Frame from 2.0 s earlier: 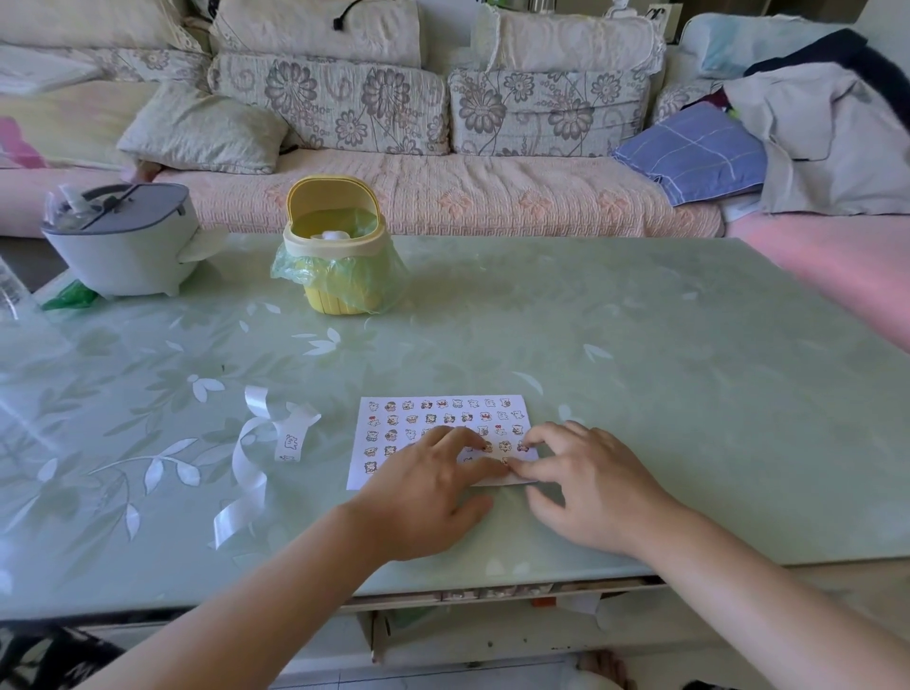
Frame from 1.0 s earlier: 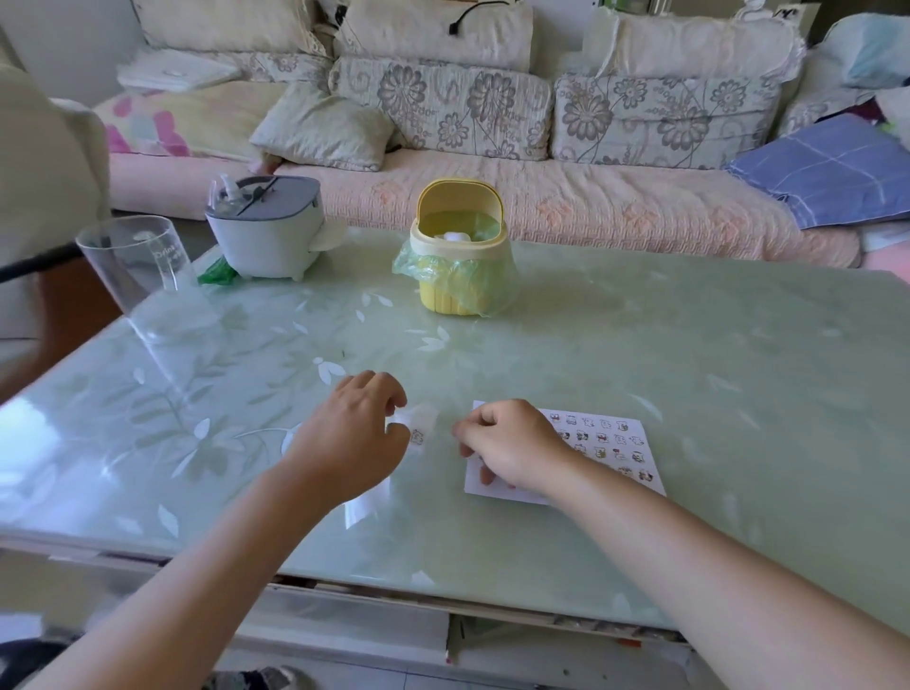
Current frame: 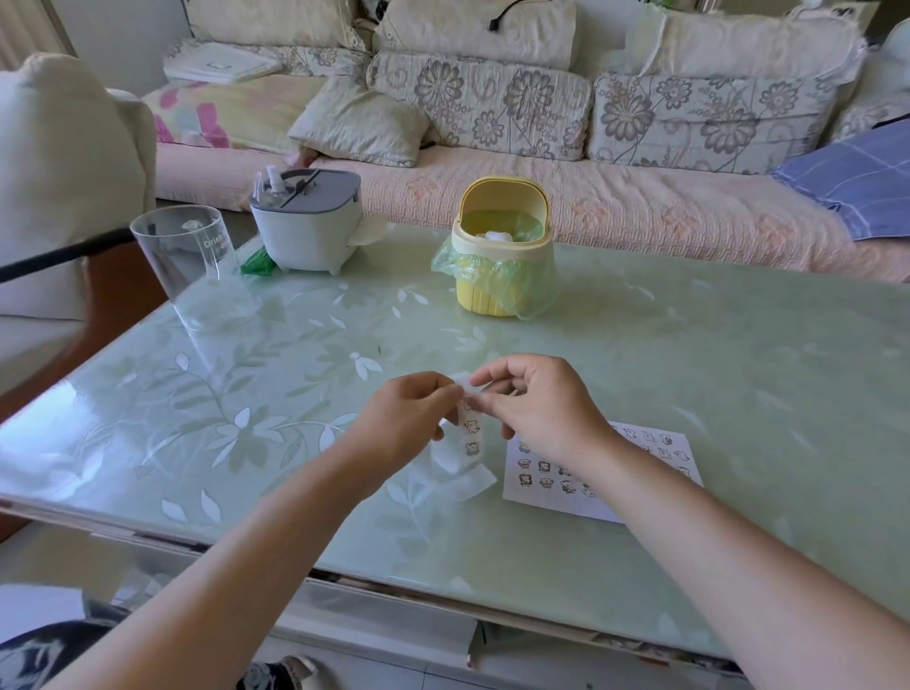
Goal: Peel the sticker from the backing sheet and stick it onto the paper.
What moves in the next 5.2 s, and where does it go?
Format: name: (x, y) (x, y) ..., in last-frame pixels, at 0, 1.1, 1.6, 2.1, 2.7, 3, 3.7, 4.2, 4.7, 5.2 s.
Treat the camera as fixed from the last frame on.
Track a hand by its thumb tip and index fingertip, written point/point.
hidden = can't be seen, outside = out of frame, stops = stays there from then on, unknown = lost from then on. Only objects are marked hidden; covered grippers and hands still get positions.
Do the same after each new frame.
white sticker backing strip: (455, 444) (439, 444) stops
small cartoon sticker: (471, 405) (457, 403) (527, 409) (654, 452) (699, 504) (696, 507) (692, 500) hidden hidden hidden
small cartoon sticker: (472, 425) (448, 422) hidden hidden hidden hidden hidden hidden hidden hidden
small cartoon sticker: (472, 448) (446, 440) stops
left hand: (457, 385)/(466, 406) (429, 383)/(424, 410) (503, 389)/(486, 386) (620, 469)/(623, 444) (662, 506)/(681, 503) (659, 507)/(680, 502) (649, 506)/(701, 508) (676, 520)/(704, 502) (633, 498)/(625, 434) (630, 503)/(624, 433)
right hand: (467, 397)/(472, 385) (466, 400)/(468, 405) (522, 403)/(526, 388) (656, 451)/(655, 455) (708, 502)/(709, 506) (700, 500)/(704, 504) (706, 493)/(715, 490) (739, 543)/(694, 518) (675, 509)/(657, 448) (684, 541)/(681, 455)

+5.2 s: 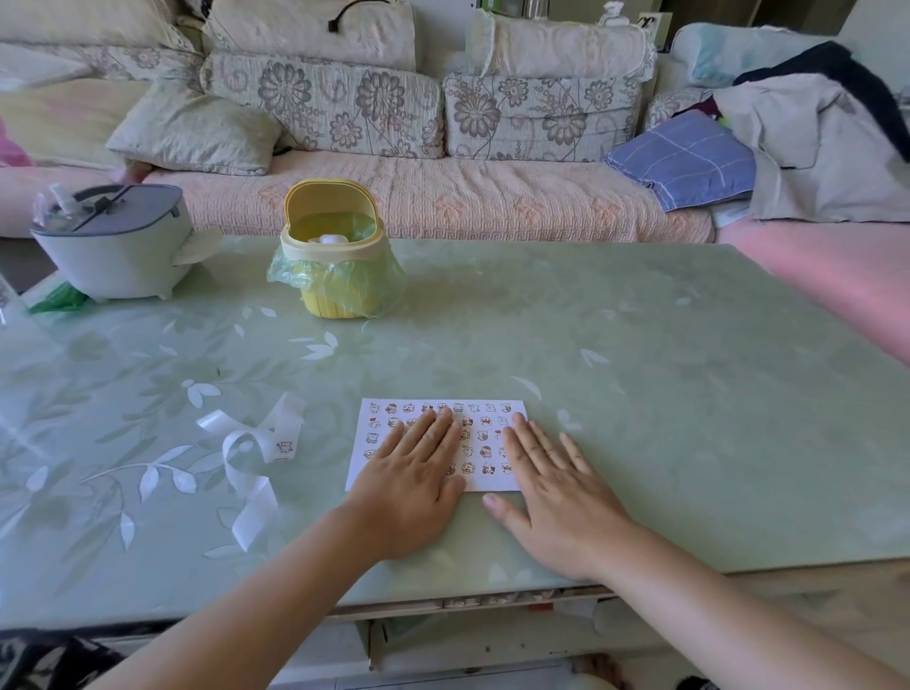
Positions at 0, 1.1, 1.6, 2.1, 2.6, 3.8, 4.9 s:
white sticker backing strip: (249, 455) (249, 455) (249, 455) (251, 450) (241, 453) (229, 451) (220, 434)
small cartoon sticker: (284, 447) (284, 447) (284, 447) (286, 432) (284, 422) (295, 422) (287, 416)
left hand: (458, 472)/(458, 409) (380, 452)/(386, 400) (282, 448)/(272, 415) (269, 414)/(264, 431) (267, 385)/(281, 405) (273, 392)/(289, 405) (272, 384)/(287, 398)
right hand: (496, 495)/(507, 419) (437, 455)/(441, 412) (314, 429)/(312, 432) (290, 388)/(288, 384) (280, 388)/(281, 384) (291, 395)/(287, 391) (288, 394)/(289, 378)

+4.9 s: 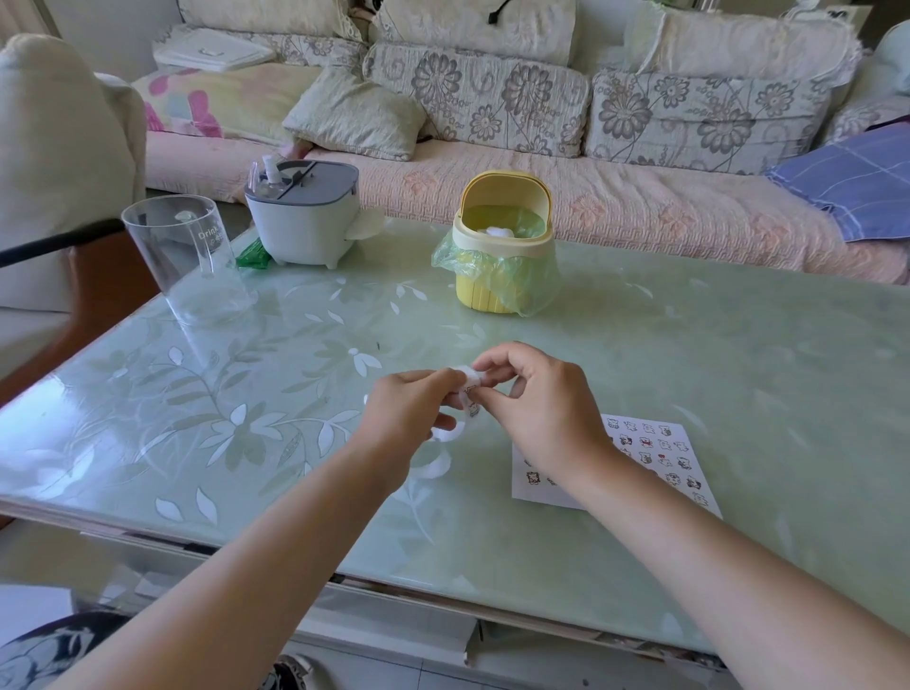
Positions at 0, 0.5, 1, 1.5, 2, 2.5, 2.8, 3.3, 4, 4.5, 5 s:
white sticker backing strip: (452, 420) (450, 407) (453, 427) (422, 429) (422, 429) (422, 429) (422, 429) (422, 429) (422, 429) (422, 429) (415, 448)
small cartoon sticker: (468, 393) (468, 394) (479, 400) (559, 468) (553, 493) (542, 492) (540, 491) hidden hidden hidden hidden
left hand: (463, 372)/(473, 388) (458, 382)/(470, 397) (441, 387)/(436, 417) (508, 425)/(509, 416) (528, 484)/(539, 482) (525, 486)/(544, 487) (528, 487)/(542, 493) (531, 512)/(553, 486) (539, 517)/(560, 501) (466, 416)/(474, 405) (438, 406)/(428, 422)
right hand: (472, 384)/(475, 369) (472, 392)/(468, 389) (483, 400)/(488, 402) (556, 467)/(558, 468) (555, 484)/(555, 490) (536, 487)/(545, 490) (543, 484)/(560, 465) (595, 511)/(546, 489) (592, 520)/(545, 497) (543, 442)/(524, 438) (454, 411)/(454, 431)

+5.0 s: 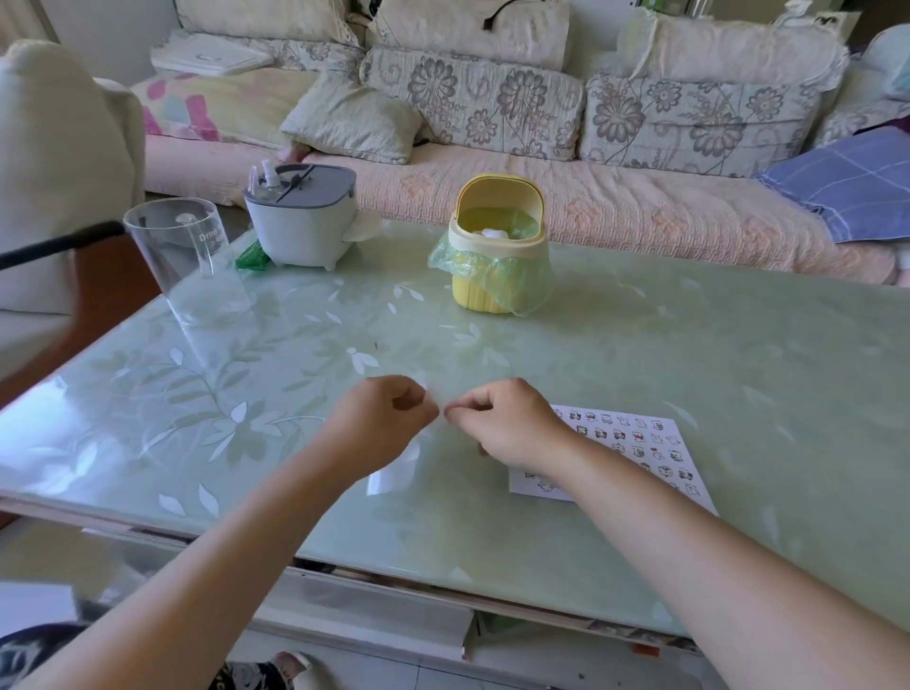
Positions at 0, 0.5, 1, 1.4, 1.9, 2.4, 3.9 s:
white sticker backing strip: (412, 441) (415, 421) (411, 434) (415, 433) (417, 431) (454, 444) (454, 444)
small cartoon sticker: hidden (435, 398) (444, 379) (443, 391) (446, 392) (536, 414) (563, 486)
left hand: (434, 402)/(425, 417) (430, 351)/(426, 380) (437, 370)/(441, 392) (435, 377)/(445, 396) (432, 382)/(443, 398) (493, 384)/(469, 374) (538, 491)/(557, 483)
right hand: (450, 407)/(451, 426) (435, 391)/(444, 375) (444, 380)/(445, 375) (446, 390)/(446, 385) (448, 391)/(454, 394) (527, 412)/(534, 408) (576, 483)/(571, 480)

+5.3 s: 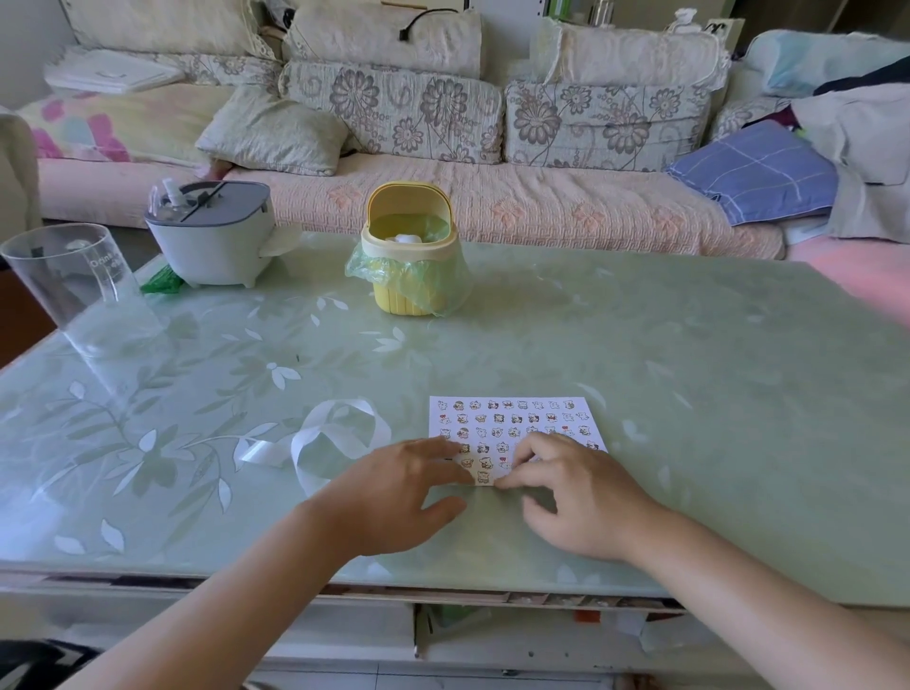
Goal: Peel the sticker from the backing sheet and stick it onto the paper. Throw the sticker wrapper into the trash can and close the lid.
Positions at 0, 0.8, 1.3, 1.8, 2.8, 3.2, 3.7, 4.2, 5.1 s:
white sticker backing strip: (320, 438) (320, 438) (320, 438) (320, 438) (310, 358) (344, 333) (377, 289) (375, 158) (383, 173)
left hand: (464, 496)/(475, 477) (494, 435)/(483, 390) (481, 424)/(444, 385) (363, 419)/(374, 370) (353, 336)/(371, 358) (373, 327)/(400, 358) (384, 320)/(390, 317) (408, 242)/(413, 204) (370, 215)/(388, 174)
right hand: (527, 493)/(494, 484) (513, 442)/(527, 392) (536, 424)/(576, 390) (406, 433)/(396, 386) (384, 350)/(399, 370) (386, 355)/(383, 352) (422, 324)/(413, 312) (423, 221)/(415, 204) (392, 246)/(402, 257)

